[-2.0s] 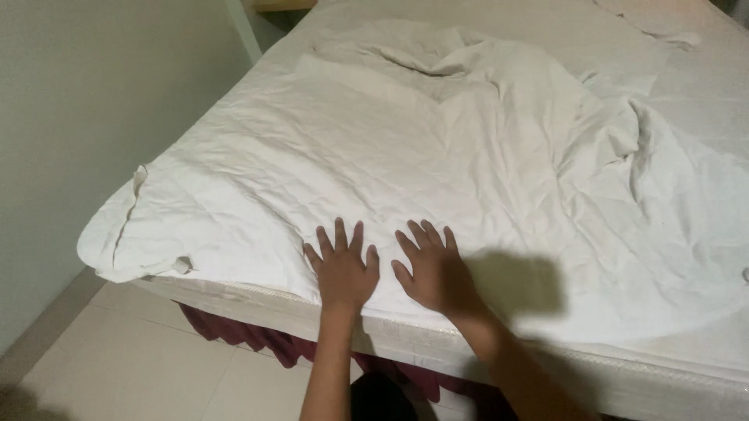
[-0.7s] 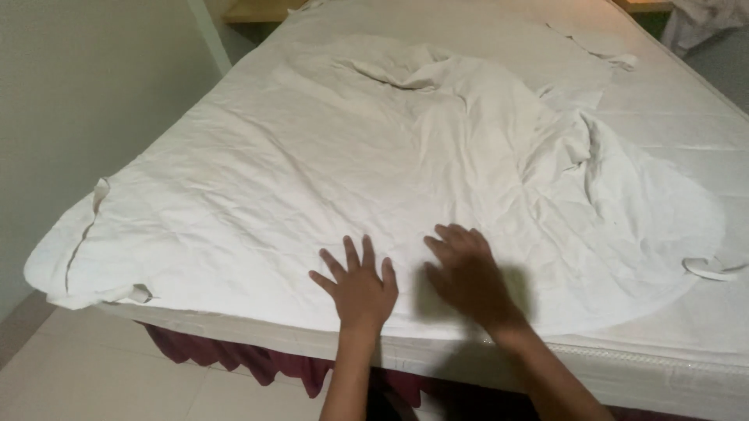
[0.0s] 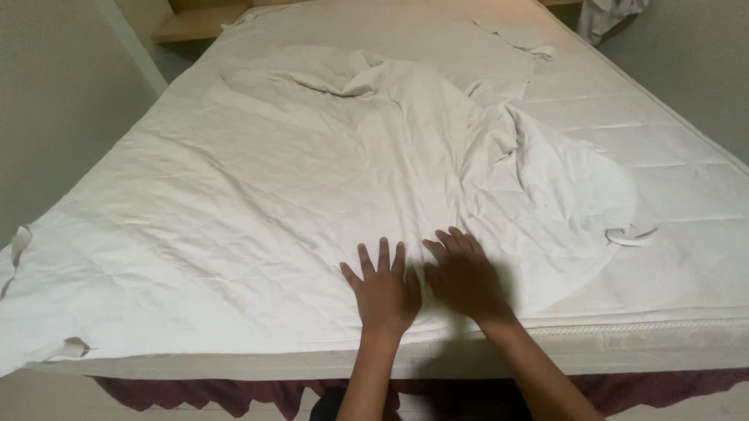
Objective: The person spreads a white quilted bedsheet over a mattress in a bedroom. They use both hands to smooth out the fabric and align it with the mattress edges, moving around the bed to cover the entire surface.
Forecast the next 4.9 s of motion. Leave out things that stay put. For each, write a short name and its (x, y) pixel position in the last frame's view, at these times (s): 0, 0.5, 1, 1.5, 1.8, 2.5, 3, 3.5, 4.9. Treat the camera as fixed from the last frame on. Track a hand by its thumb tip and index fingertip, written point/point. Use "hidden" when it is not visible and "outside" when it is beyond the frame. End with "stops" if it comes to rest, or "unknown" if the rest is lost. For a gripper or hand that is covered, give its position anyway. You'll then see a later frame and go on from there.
white quilted bedsheet: (345, 164) (340, 163) (337, 157) (341, 148) (341, 148) (340, 156) (374, 159) (383, 159) (385, 166)
left hand: (412, 274)/(398, 243) (425, 269)/(404, 232) (489, 255)/(483, 228) (489, 265)/(485, 236) (488, 267)/(486, 236) (508, 267)/(493, 235) (539, 270)/(515, 230) (543, 275)/(519, 238) (571, 265)/(532, 228)
right hand: (429, 269)/(430, 240) (447, 264)/(441, 239) (495, 243)/(494, 215) (493, 251)/(497, 223) (492, 253)/(496, 225) (543, 240)/(544, 214) (548, 248)/(545, 221) (561, 257)/(561, 229) (580, 258)/(581, 226)

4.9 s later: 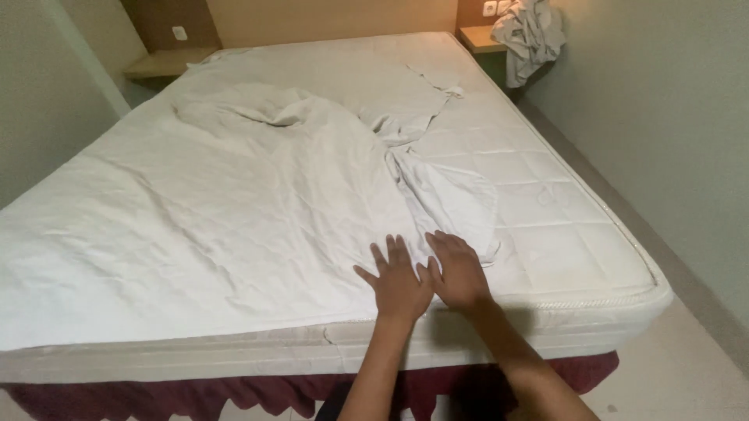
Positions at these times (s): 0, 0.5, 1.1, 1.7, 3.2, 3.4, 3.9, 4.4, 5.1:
white quilted bedsheet: (263, 187) (275, 184) (280, 177) (282, 176) (281, 177) (290, 174) (290, 184) (284, 187) (291, 193)
left hand: (422, 267)/(396, 239) (453, 261)/(436, 232) (454, 272)/(442, 241) (474, 257)/(456, 224) (490, 265)/(476, 236) (492, 271)/(480, 241) (496, 298)/(492, 263) (499, 277)/(485, 242) (514, 312)/(512, 271)
right hand: (430, 261)/(432, 235) (461, 241)/(456, 221) (470, 256)/(468, 233) (473, 239)/(473, 215) (491, 242)/(487, 221) (494, 245)/(491, 226) (503, 270)/(505, 250) (499, 250)/(490, 231) (522, 285)/(519, 263)

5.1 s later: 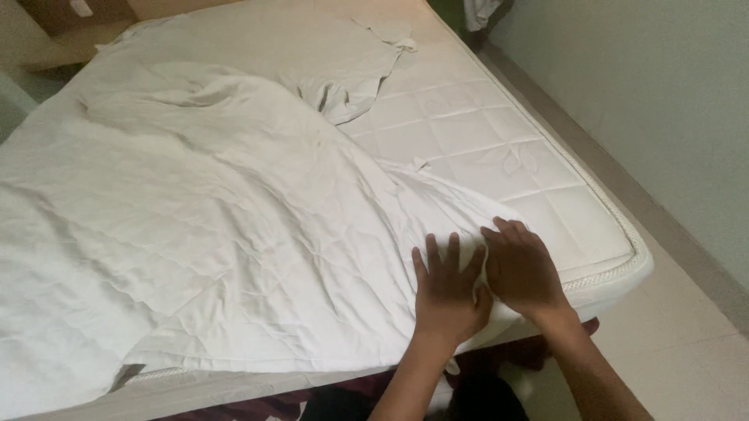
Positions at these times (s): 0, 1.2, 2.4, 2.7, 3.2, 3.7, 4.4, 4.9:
white quilted bedsheet: (217, 181) (290, 163) (65, 223) outside outside (37, 263) outside (38, 231)
left hand: (482, 287)/(479, 244) (493, 282)/(481, 235) (327, 279)/(308, 250) (324, 284)/(306, 254) (293, 298)/(278, 261) (256, 304)/(234, 274) (271, 300)/(246, 277) (280, 269)/(267, 247)
right hand: (491, 256)/(487, 231) (494, 251)/(489, 228) (336, 279)/(329, 252) (332, 283)/(322, 255) (318, 285)/(306, 262) (280, 297)/(274, 268) (294, 287)/(287, 258) (301, 258)/(297, 230)

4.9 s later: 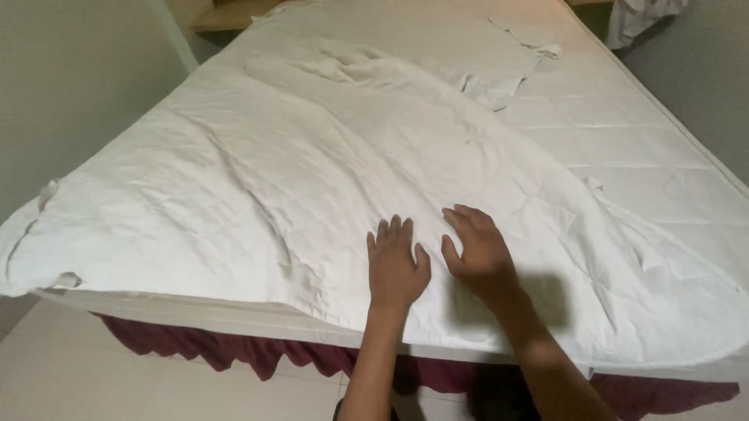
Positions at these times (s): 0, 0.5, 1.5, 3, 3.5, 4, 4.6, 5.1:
white quilted bedsheet: (357, 158) (392, 136) hidden hidden hidden hidden hidden hidden
left hand: (418, 249)/(406, 224) (427, 246)/(416, 222) (476, 137)/(459, 111) unknown
right hand: (446, 242)/(446, 213) (452, 244)/(454, 220) (532, 130)/(541, 93) unknown

